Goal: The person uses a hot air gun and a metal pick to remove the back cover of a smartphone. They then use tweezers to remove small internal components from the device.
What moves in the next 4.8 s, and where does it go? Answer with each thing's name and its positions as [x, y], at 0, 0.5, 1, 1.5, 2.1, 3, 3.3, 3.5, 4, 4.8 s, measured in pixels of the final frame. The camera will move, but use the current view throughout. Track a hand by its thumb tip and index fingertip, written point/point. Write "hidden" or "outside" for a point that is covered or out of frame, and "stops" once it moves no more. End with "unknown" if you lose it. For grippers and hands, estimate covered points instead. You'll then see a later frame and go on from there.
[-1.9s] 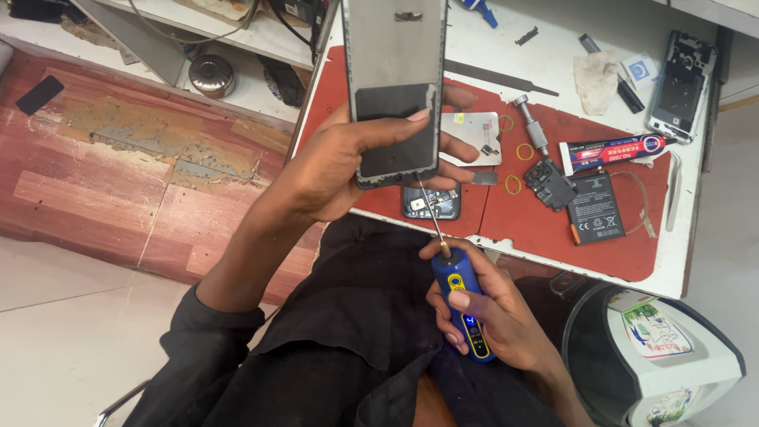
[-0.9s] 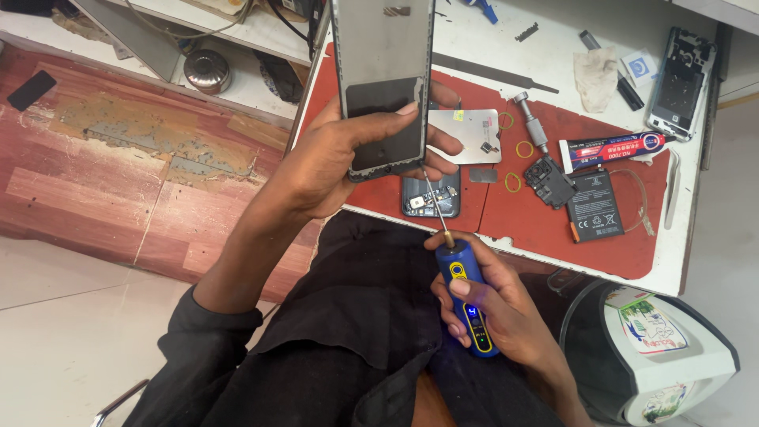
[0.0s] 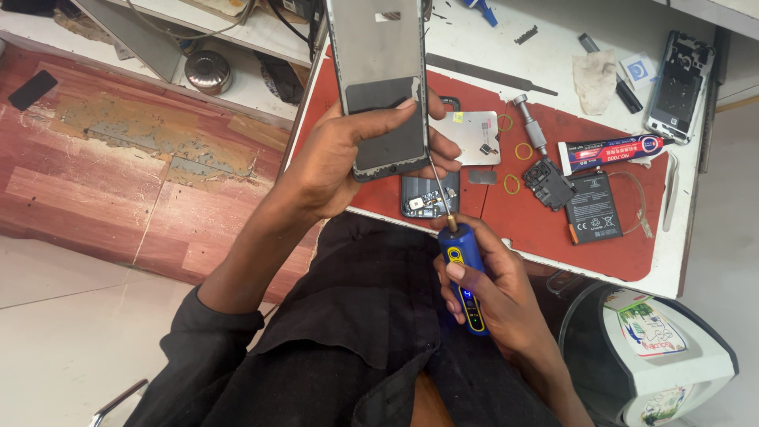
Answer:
black phone frame with grey inner plate: [381, 71] [387, 80] [395, 92] [403, 101] [411, 109] [414, 119] [416, 122] [426, 117] [433, 121] [429, 129]
blue rotary glue remover tool: [466, 279] [469, 269] [471, 262] [470, 253] [477, 249] [477, 259] [477, 261] [477, 262] [475, 264] [490, 257]
left hand: [404, 99]/[441, 111] [410, 108]/[441, 112] [420, 124]/[444, 118] [429, 137]/[456, 137] [434, 148]/[459, 138] [426, 150]/[460, 137] [431, 148]/[460, 145] [465, 176]/[455, 151] [463, 201]/[469, 152] [452, 186]/[467, 159]
right hand: [447, 267]/[435, 225] [447, 257]/[442, 216] [452, 250]/[445, 209] [450, 241]/[446, 198] [456, 234]/[463, 188] [454, 249]/[454, 199] [455, 249]/[452, 210] [455, 250]/[454, 208] [458, 257]/[456, 213] [470, 250]/[470, 203]

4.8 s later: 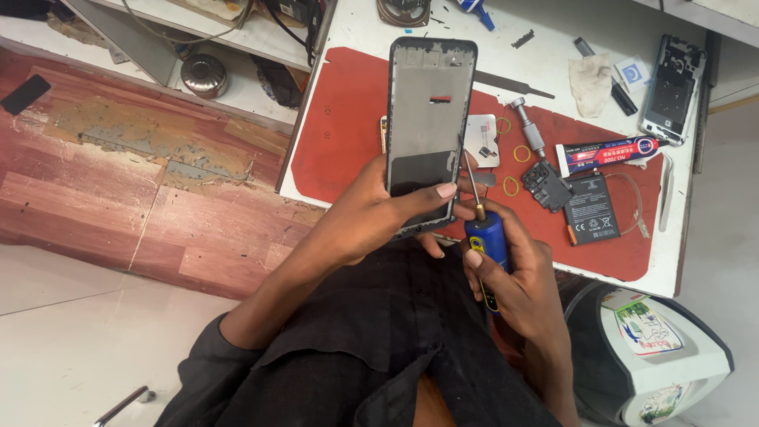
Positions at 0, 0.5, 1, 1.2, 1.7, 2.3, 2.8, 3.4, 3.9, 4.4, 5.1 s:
black phone frame with grey inner plate: [427, 133] [442, 140] [426, 127] [425, 127] [436, 132] [448, 141] [456, 148] [458, 152] [446, 159] [433, 161] [431, 113]
blue rotary glue remover tool: [489, 259] [493, 253] [483, 260] [485, 261] [493, 246] [496, 233] [501, 230] [508, 227] [524, 222] [539, 247] [480, 184]
left hand: [451, 189]/[465, 162] [457, 194]/[474, 165] [451, 177]/[466, 146] [452, 178]/[468, 145] [453, 186]/[469, 163] [458, 193]/[476, 161] [464, 198]/[484, 170] [462, 206]/[477, 184] [437, 217]/[457, 191] [423, 199]/[449, 188] [488, 238]/[464, 144]
right hand: [469, 252]/[469, 205] [471, 240]/[474, 195] [462, 249]/[464, 198] [463, 251]/[468, 200] [470, 239]/[475, 186] [477, 223]/[486, 171] [486, 218]/[495, 166] [488, 211]/[501, 159] [502, 216]/[524, 164] [525, 244]/[534, 178] [500, 195]/[506, 135]

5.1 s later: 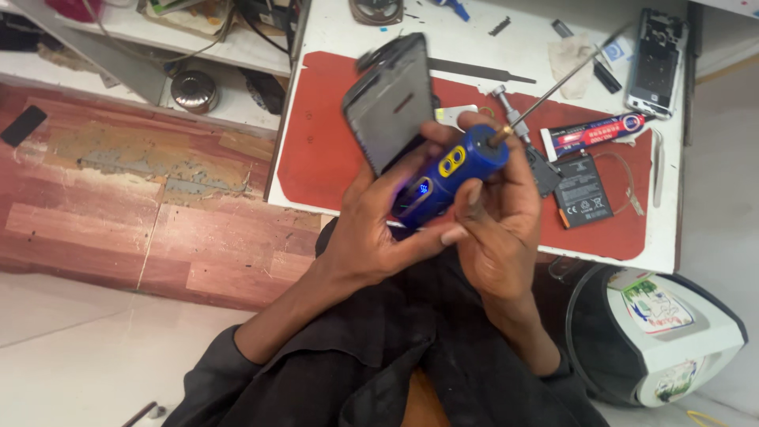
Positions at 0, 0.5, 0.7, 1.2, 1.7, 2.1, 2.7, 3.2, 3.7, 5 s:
black phone frame with grey inner plate: [393, 113] [388, 109] [390, 109] [306, 82] [290, 78] [302, 80] [337, 99] [375, 130] [397, 170] [387, 185]
blue rotary glue remover tool: [448, 178] [460, 176] [431, 160] [357, 120] [349, 118] [360, 123] [387, 151] [413, 187] [413, 230] [410, 233]
small metal razor blade: hidden hidden hidden hidden hidden hidden hidden [667, 199] [572, 241] [527, 280]
left hand: [460, 231]/[431, 140] [426, 194]/[434, 133] [435, 207]/[425, 151] [383, 162]/[361, 143] [373, 160]/[351, 150] [380, 165]/[362, 150] [401, 189]/[369, 150] [412, 214]/[390, 164] [400, 256]/[395, 193] [370, 231]/[400, 165]
right hand: [464, 187]/[471, 127] [480, 173]/[481, 115] [453, 159]/[458, 99] [489, 170]/[497, 156] [501, 154]/[506, 132] [583, 164]/[596, 153] [636, 209]/[647, 210] [679, 229]/[676, 216] [596, 224]/[574, 219] [548, 283]/[526, 272]

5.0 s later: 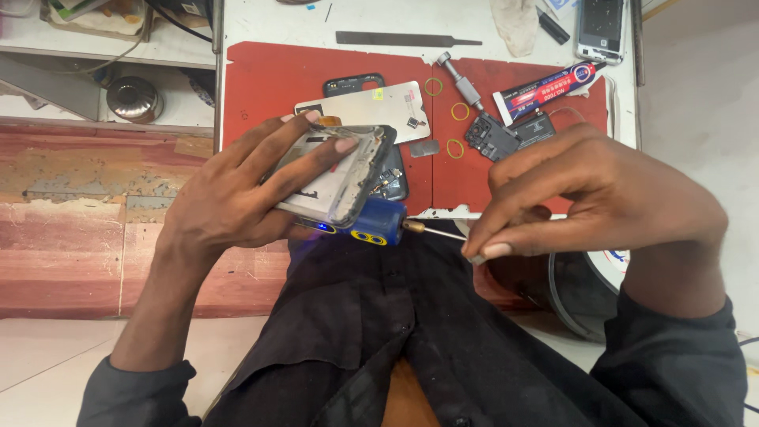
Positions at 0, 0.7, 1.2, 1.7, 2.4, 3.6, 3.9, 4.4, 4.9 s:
black phone frame with grey inner plate: [328, 174] [344, 180] [340, 182] [338, 176] [338, 169] [330, 168] [327, 168] [336, 168] [322, 154]
blue rotary glue remover tool: [362, 222] [371, 220] [371, 221] [357, 218] [357, 216] [344, 217] [339, 221] [341, 220] [330, 208]
small metal razor blade: [477, 257] [510, 238] [478, 240] [537, 228] [482, 238] [488, 235] [495, 238] [485, 236] [639, 104]
left hand: [321, 225]/[336, 151] [342, 234]/[300, 202] [343, 236]/[291, 205] [340, 238]/[317, 190] [341, 236]/[308, 192] [321, 239]/[266, 209] [326, 245]/[310, 193] [327, 245]/[313, 192] [321, 238]/[299, 183]
right hand: [497, 258]/[475, 249] [557, 240]/[524, 237] [506, 239]/[482, 230] [571, 223]/[542, 225] [501, 234]/[476, 235] [520, 228]/[484, 223] [532, 228]/[498, 234] [519, 215]/[483, 230] [663, 106]/[648, 88]

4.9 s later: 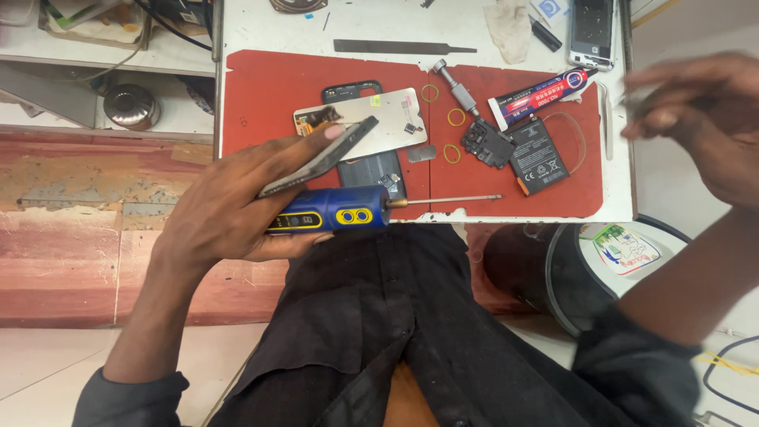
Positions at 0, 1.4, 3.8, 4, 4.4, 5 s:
black phone frame with grey inner plate: [320, 158] [385, 169] [400, 181] [397, 156] [373, 127] [229, 98]
blue rotary glue remover tool: [328, 211] [393, 218] [401, 214] [413, 190] [403, 158] outside
small metal razor blade: [633, 104] [518, 55] stops
left hand: [320, 242]/[297, 187] [387, 256]/[379, 220] [380, 237]/[400, 240] [394, 215]/[407, 222] [382, 183]/[405, 175] [223, 121]/[292, 129]
right hand: [658, 105]/[643, 88] [523, 154]/[517, 144] outside [738, 204]/[726, 204] [413, 168]/[406, 122] [597, 3]/outside

